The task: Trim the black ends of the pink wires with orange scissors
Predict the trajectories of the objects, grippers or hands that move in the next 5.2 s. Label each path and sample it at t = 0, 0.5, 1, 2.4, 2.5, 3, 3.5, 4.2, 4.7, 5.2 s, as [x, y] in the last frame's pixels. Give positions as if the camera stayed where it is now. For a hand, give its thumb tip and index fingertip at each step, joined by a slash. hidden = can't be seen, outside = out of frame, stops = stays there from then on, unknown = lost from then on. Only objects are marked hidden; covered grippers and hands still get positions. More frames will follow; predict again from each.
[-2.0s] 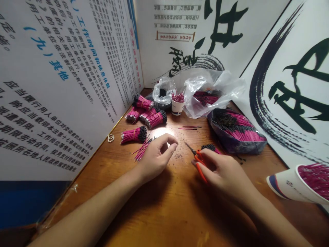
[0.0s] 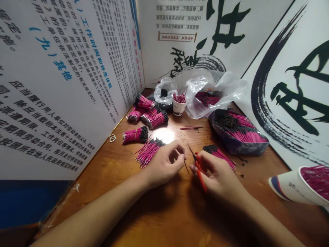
pink wire with black end: [186, 165] [178, 148] stops
left hand: [185, 156]/[186, 158] [183, 149]/[181, 150] [183, 149]/[181, 150] [183, 149]/[181, 151] stops
right hand: [190, 168]/[199, 172] [189, 167]/[205, 174] stops

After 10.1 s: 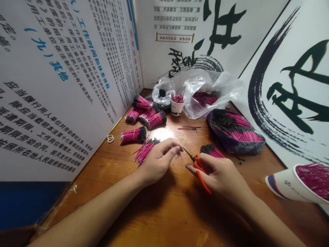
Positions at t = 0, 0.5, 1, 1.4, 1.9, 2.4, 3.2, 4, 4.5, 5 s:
orange-handled scissors: [196, 165] [196, 165] [196, 164] [196, 164] [198, 162] [194, 166] [195, 163] [211, 150] [209, 152] [202, 157]
left hand: [180, 147]/[183, 153] [181, 147]/[183, 154] [181, 147]/[183, 154] [182, 148]/[183, 154] [180, 147]/[182, 153] [180, 147]/[181, 154] [180, 149]/[181, 153] [155, 138]/[152, 142] [152, 136]/[151, 140] [165, 145]/[166, 148]
right hand: [188, 166]/[207, 175] [187, 167]/[205, 174] [188, 167]/[206, 174] [189, 167]/[206, 175] [190, 163]/[207, 172] [193, 168]/[202, 174] [193, 166]/[205, 174] [211, 155]/[217, 157] [212, 158]/[215, 159] [205, 163]/[209, 164]

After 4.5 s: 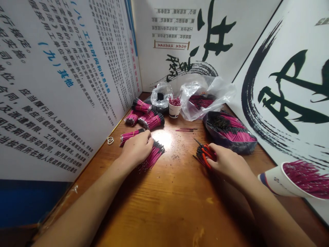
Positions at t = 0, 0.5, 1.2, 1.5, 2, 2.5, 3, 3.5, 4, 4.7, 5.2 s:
orange-handled scissors: [205, 152] [198, 157] [197, 160] [195, 163] [190, 162] stops
pink wire with black end: hidden hidden [186, 160] [185, 162] [173, 147] stops
left hand: [151, 137]/[150, 142] [163, 146]/[164, 149] [183, 161]/[182, 161] [186, 163]/[187, 165] [178, 148]/[173, 151] [177, 149]/[174, 151] [177, 149]/[175, 150] stops
right hand: [208, 158]/[211, 158] [201, 162]/[205, 164] [191, 169]/[194, 166] [187, 172]/[191, 169] [185, 167]/[196, 172] [184, 167]/[197, 174] [188, 167]/[197, 174] [186, 167]/[198, 173] stops

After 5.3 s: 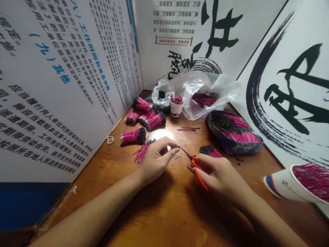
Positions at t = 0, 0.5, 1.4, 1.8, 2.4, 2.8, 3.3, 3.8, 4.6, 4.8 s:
orange-handled scissors: [194, 164] [194, 164] [194, 164] [194, 164] [195, 163] [194, 164] [194, 164] [195, 163] [208, 153] [207, 153]
pink wire with black end: [176, 148] [176, 147] [176, 147] [176, 146] [176, 146] [176, 146] [176, 146] [176, 146] [157, 142] hidden
left hand: [180, 149]/[179, 151] [180, 148]/[179, 151] [179, 148]/[180, 152] [178, 146]/[179, 151] [178, 146]/[180, 151] [178, 147]/[180, 152] [178, 147]/[180, 153] [178, 146]/[179, 152] [157, 143]/[156, 144] [164, 144]/[162, 147]
right hand: [191, 168]/[204, 175] [190, 168]/[203, 175] [191, 168]/[204, 176] [189, 168]/[203, 176] [190, 167]/[204, 175] [189, 169]/[204, 176] [191, 169]/[205, 176] [190, 167]/[204, 174] [211, 157]/[213, 160] [210, 156]/[213, 158]

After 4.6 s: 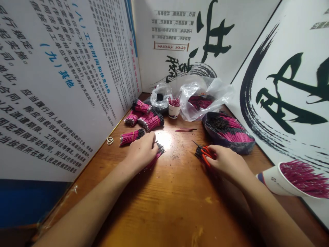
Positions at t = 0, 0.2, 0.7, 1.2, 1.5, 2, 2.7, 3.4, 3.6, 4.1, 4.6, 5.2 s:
orange-handled scissors: [205, 153] [203, 153] [200, 157] [201, 152] [189, 165] [188, 159] stops
pink wire with black end: hidden hidden hidden [198, 157] [184, 163] [168, 150] [169, 144] stops
left hand: [156, 143]/[154, 144] [162, 145]/[160, 147] [166, 149]/[166, 153] [173, 154]/[174, 157] [188, 161]/[185, 164] [176, 148]/[176, 152] [172, 144]/[174, 147] [172, 144]/[174, 148] [172, 144]/[174, 148] [173, 145]/[174, 149] stops
right hand: [207, 156]/[209, 159] [206, 156]/[209, 158] [200, 160]/[205, 163] [199, 157]/[201, 159] [186, 167]/[188, 170] [186, 162]/[187, 166] [186, 164]/[188, 168] [186, 165]/[190, 172] [185, 164]/[188, 170] [187, 164]/[190, 170] [187, 165]/[192, 173] [187, 165]/[190, 170]

